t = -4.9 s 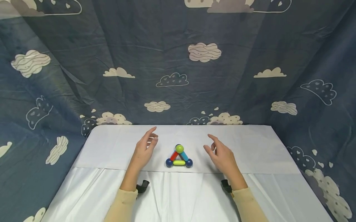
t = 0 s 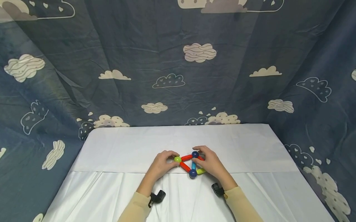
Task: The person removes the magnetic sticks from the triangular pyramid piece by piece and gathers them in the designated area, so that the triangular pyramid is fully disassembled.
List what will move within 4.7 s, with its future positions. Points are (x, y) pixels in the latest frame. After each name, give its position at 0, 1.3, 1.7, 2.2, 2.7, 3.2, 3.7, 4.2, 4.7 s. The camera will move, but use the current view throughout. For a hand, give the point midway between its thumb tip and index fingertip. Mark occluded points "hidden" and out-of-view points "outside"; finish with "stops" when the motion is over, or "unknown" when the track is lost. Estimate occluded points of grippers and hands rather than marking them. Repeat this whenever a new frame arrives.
lime green ball: (177, 160) (181, 167) (180, 167) (181, 167) (180, 167) (180, 166) stops
red magnetic stick: (185, 167) (189, 174) (190, 173) (190, 173) (190, 173) (189, 170) (188, 165) stops
red magnetic stick: (186, 158) (192, 163) (195, 161) (195, 160) (195, 160) (194, 157) (186, 152) stops
red magnetic stick: (201, 158) hidden hidden (210, 168) (210, 166) (210, 163) (202, 150) stops
light blue magnetic stick: hidden hidden hidden hidden (232, 184) (228, 177) (220, 154) stops
light blue magnetic stick: (194, 165) (199, 172) (201, 170) (202, 168) (202, 167) (201, 163) (195, 154) stops
lime green magnetic stick: (201, 171) (208, 179) (209, 178) (210, 177) (207, 175) (205, 174) (206, 158) stops
dark blue ball: (192, 174) (197, 182) (199, 179) (199, 179) (198, 180) (199, 174) (198, 164) hidden hidden
dark blue ball: (195, 154) (201, 160) (204, 158) (204, 159) (205, 159) (203, 156) (193, 147) stops
dark blue ball: hidden hidden hidden hidden hidden (219, 171) (211, 153) stops
left hand: (185, 158) (191, 169) (192, 169) (192, 169) (192, 170) (191, 168) (189, 165) stops
right hand: (197, 153) (197, 162) (200, 160) (202, 153) (198, 167) (197, 171) (197, 163) (190, 163) (190, 164)

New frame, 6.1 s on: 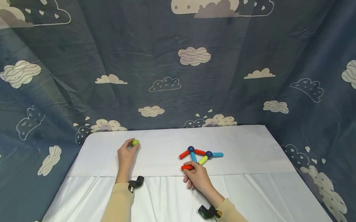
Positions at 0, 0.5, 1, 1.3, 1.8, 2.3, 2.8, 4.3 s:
red magnetic stick: (184, 155) (184, 154) (184, 155) (184, 154) (184, 154) (184, 154) (185, 154) (190, 149)
light blue magnetic stick: (218, 155) (218, 155) (218, 155) (218, 154) (218, 154) (218, 153) (219, 155) (223, 165)
dark blue ball: (191, 149) (191, 150) (191, 149) (191, 149) (191, 149) (191, 149) (192, 149) (199, 147)
left hand: (143, 141) (138, 139) (137, 139) (148, 143) (186, 164) (189, 167) (188, 165) (189, 164)
right hand: (188, 167) (188, 167) (188, 167) (188, 167) (189, 166) (190, 165) (197, 165) (198, 162)

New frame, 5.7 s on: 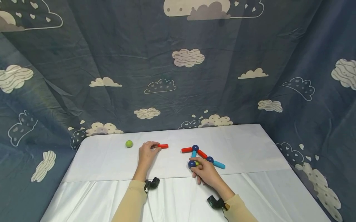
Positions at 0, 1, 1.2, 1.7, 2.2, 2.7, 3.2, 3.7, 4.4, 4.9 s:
red magnetic stick: (187, 150) (182, 154) (178, 158) (183, 164) (186, 166) (185, 164) (184, 163) (184, 165) (183, 161) (167, 152)
red magnetic stick: (202, 154) (198, 156) (194, 157) (197, 160) (202, 163) (203, 165) (201, 168) stops
light blue magnetic stick: (219, 165) (216, 163) (213, 160) (222, 162) (225, 167) (228, 175) stops
light blue magnetic stick: (194, 155) (189, 158) (187, 160) (193, 167) (196, 171) (196, 174) (195, 177) stops
lime green magnetic stick: (199, 163) (196, 166) (195, 166) (202, 172) (203, 176) (204, 180) (204, 182) stops
dark blue ball: (192, 165) (190, 168) (189, 171) (197, 177) (200, 181) (198, 184) (198, 188) stops
dark blue ball: (195, 148) (189, 151) (185, 153) (189, 159) (193, 161) (195, 163) (193, 167) stops
left hand: (165, 145) (184, 155) (185, 157) (189, 164) (190, 167) (189, 163) (188, 161) (188, 163) (187, 160) (170, 152)
right hand: (195, 162) (192, 166) (191, 168) (199, 157) (201, 160) (200, 163) (197, 165) stops

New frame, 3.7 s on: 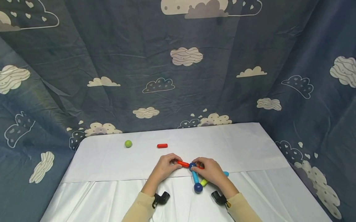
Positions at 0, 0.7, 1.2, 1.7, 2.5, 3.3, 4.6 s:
red magnetic stick: (184, 164) (182, 160) (166, 152) (162, 152) (162, 150) stops
light blue magnetic stick: (195, 177) (195, 177) (195, 177) (195, 177) (195, 177) (190, 178) (188, 177)
lime green magnetic stick: (204, 182) (204, 182) (204, 182) (204, 182) (204, 183) (199, 183) (197, 180)
dark blue ball: (192, 166) (192, 166) (193, 166) (192, 166) (193, 166) (187, 168) (183, 167)
left hand: (187, 162) (186, 159) (169, 152) (165, 151) (164, 149) (191, 165) (190, 165)

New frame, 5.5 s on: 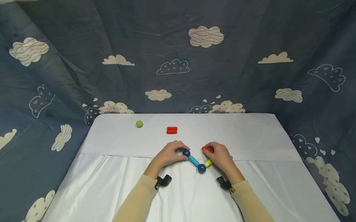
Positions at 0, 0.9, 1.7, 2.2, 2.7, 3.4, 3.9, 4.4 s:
dark blue ball: (201, 168) (199, 159) stops
dark blue ball: (186, 154) (182, 153) (183, 153) (177, 145) (150, 129) (129, 124) (131, 125) (132, 125)
left hand: (195, 153) (190, 153) (189, 153) (183, 144) (156, 128) (134, 124) stops
right hand: (209, 149) (197, 160) stops

